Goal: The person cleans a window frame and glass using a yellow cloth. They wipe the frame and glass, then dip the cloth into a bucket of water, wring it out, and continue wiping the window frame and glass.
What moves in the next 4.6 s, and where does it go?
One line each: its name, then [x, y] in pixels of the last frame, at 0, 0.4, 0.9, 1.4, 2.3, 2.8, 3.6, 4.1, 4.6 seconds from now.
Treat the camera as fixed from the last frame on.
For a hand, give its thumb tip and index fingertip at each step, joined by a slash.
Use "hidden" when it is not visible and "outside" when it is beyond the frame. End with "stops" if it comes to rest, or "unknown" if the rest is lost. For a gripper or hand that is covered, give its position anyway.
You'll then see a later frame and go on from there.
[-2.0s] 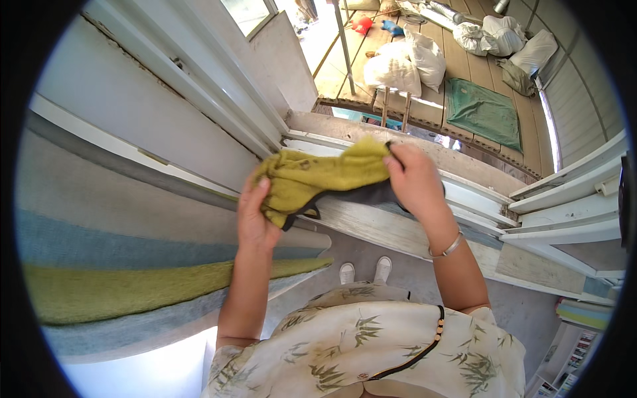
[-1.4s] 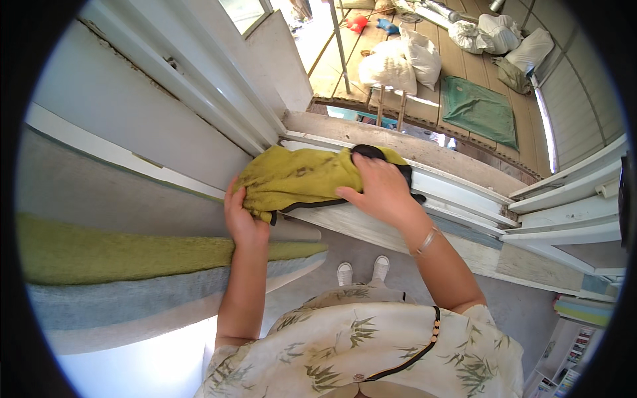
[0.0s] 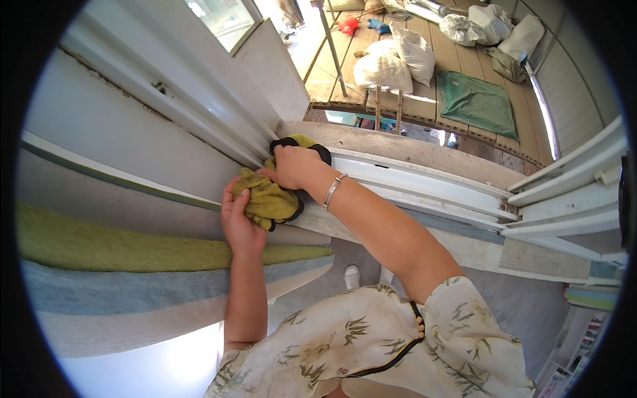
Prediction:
yellow and grey cleaning cloth: [275, 189] [310, 201] [318, 198] [426, 209] [409, 197] [418, 142] [423, 193] [413, 190] [424, 195]
left hand: [244, 190]/[241, 175] [264, 211]/[261, 196] [271, 199]/[271, 183] [389, 194]/[395, 177] [370, 175]/[375, 160] [328, 130]/[331, 111] [374, 161]/[380, 143] [357, 159]/[363, 144] [377, 179]/[379, 160]
right hand: [261, 173]/[284, 159] [321, 197]/[341, 168] [325, 203]/[337, 171] [454, 201]/[481, 195] [439, 184]/[444, 183] [474, 102]/[464, 95] [481, 189]/[493, 206] [459, 189]/[468, 201] [462, 197]/[473, 206]

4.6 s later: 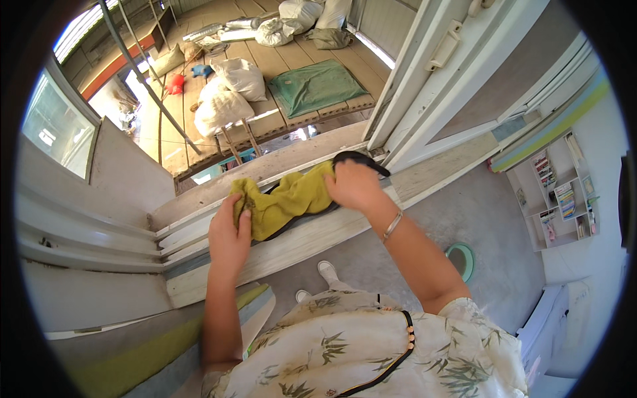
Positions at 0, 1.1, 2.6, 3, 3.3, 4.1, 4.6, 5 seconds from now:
yellow and grey cleaning cloth: [293, 197] [233, 189] [278, 231] [286, 234] [282, 234] [295, 224] [271, 234] [260, 240]
left hand: [246, 212]/[238, 197] [195, 197]/[186, 174] [215, 237]/[204, 224] [204, 258]/[198, 258] [184, 249]/[178, 248] [284, 238]/[260, 228] [250, 252]/[233, 230] [228, 256]/[218, 237]
right hand: [326, 176]/[342, 175] [264, 180]/[247, 159] [307, 224]/[320, 197] [350, 193]/[361, 171] [355, 194]/[360, 171] [339, 216]/[344, 182] [306, 230]/[298, 204] [292, 248]/[286, 213]

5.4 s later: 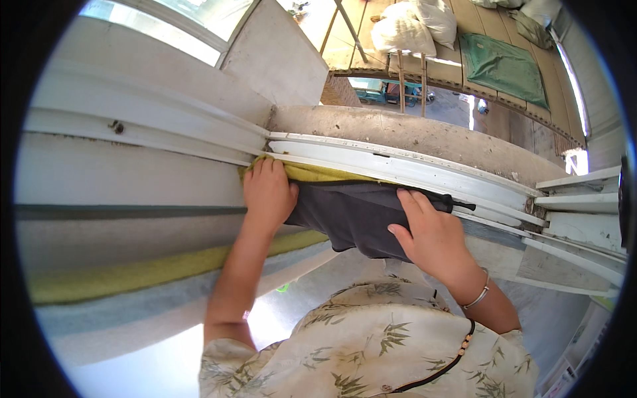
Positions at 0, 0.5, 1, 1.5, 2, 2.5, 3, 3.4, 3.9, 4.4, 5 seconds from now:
yellow and grey cleaning cloth: [343, 207] [368, 210] [320, 193] [349, 197] [347, 198] [350, 196] [344, 195] [341, 196] [353, 195] [423, 218] [431, 73]
left hand: [289, 185]/[280, 164] [334, 198]/[338, 174] [305, 186]/[309, 168] [329, 187]/[338, 172] [332, 201]/[342, 181] [332, 201]/[343, 178] [328, 203]/[340, 181] [321, 204]/[333, 185] [343, 199]/[355, 179] [404, 213]/[419, 195] [278, 24]/[270, 5]
right hand: [392, 231]/[403, 191] [424, 236]/[438, 198] [328, 220]/[340, 181] [361, 219]/[368, 185] [358, 228]/[366, 193] [359, 227]/[370, 194] [351, 223]/[363, 194] [346, 225]/[355, 194] [361, 223]/[375, 192] [436, 229]/[453, 212] [575, 60]/[567, 46]

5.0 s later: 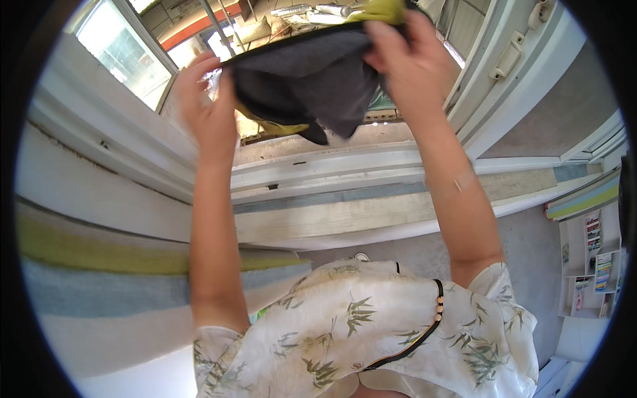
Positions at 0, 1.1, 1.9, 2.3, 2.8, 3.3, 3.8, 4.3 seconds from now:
yellow and grey cleaning cloth: [307, 78] [301, 122] [407, 181] [345, 165] [241, 223] [389, 185] [387, 202] [387, 202]
left hand: [221, 74]/[216, 62] [225, 101]/[255, 76] [310, 200]/[312, 192] [185, 198]/[187, 188] [169, 227]/[172, 214] [388, 220]/[391, 201] [404, 169]/[403, 156] [468, 105]/[459, 88]
right hand: [368, 31]/[368, 28] [379, 162]/[376, 155] [427, 180]/[428, 151] [347, 197]/[339, 168] [258, 224]/[236, 209] [416, 215]/[425, 186] [429, 202]/[437, 184] [487, 163]/[489, 145]

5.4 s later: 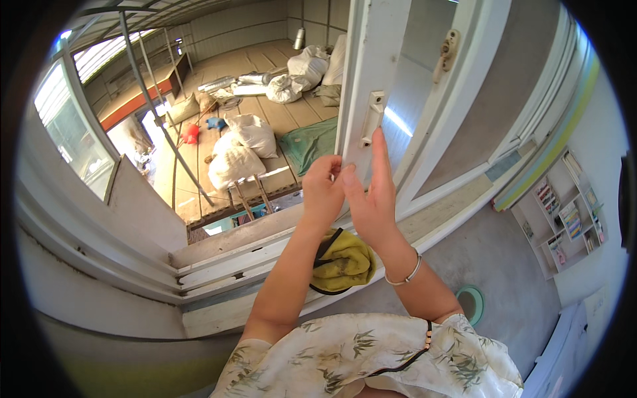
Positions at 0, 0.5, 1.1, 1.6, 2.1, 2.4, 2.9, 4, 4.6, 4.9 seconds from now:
yellow and grey cleaning cloth: [342, 261] [342, 261] [316, 258] [245, 273] [237, 272] [189, 235] [232, 260] [313, 248] [315, 299] [310, 300]
white-framed sliding glass window: [398, 95] [257, 134] [241, 136] [241, 136] [241, 136] [241, 136] [241, 136] [241, 136] [296, 131] [285, 97]
left hand: [351, 168]/[340, 163] [207, 213]/[203, 205] [291, 278]/[269, 252] [233, 277]/[222, 270] [204, 246]/[215, 242] [156, 203]/[167, 187] [228, 234]/[211, 225] [344, 234]/[335, 218] [207, 212]/[161, 200] [206, 191]/[139, 189]
right hand: [345, 173]/[377, 132] [315, 261]/[304, 236] [326, 252]/[314, 234] [255, 261]/[244, 237] [302, 264]/[294, 252] [300, 266]/[291, 253] [294, 278]/[285, 269] [342, 261]/[350, 228] [290, 265]/[278, 240] [241, 244]/[226, 208]

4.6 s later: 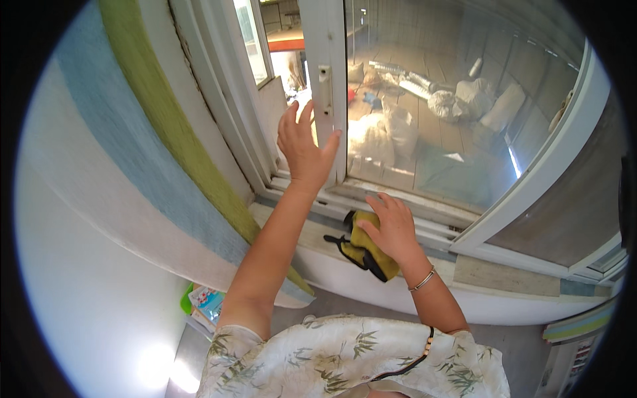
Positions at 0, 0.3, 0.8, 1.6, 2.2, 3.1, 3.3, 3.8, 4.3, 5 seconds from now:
yellow and grey cleaning cloth: [366, 245] [363, 240] [363, 240] [363, 240] [400, 244] [408, 215] [410, 213] [334, 196] [303, 186] [423, 216]
white-framed sliding glass window: [433, 109] [437, 87] [400, 94] [391, 129] stops
left hand: [335, 135]/[309, 103] [344, 122]/[296, 87] [306, 117]/[270, 85] [318, 202]/[319, 189] [372, 253]/[378, 224] [393, 222]/[396, 196] [398, 222]/[406, 196] [293, 188]/[293, 161] [275, 183]/[269, 160] [411, 230]/[423, 206]
right hand: [366, 220]/[372, 195] [342, 180]/[350, 147] [313, 175]/[316, 141] [405, 244]/[410, 229] [433, 227]/[418, 224] [404, 227]/[426, 201] [413, 224]/[429, 200] [310, 185]/[307, 168] [304, 176]/[300, 165] [438, 223]/[437, 207]

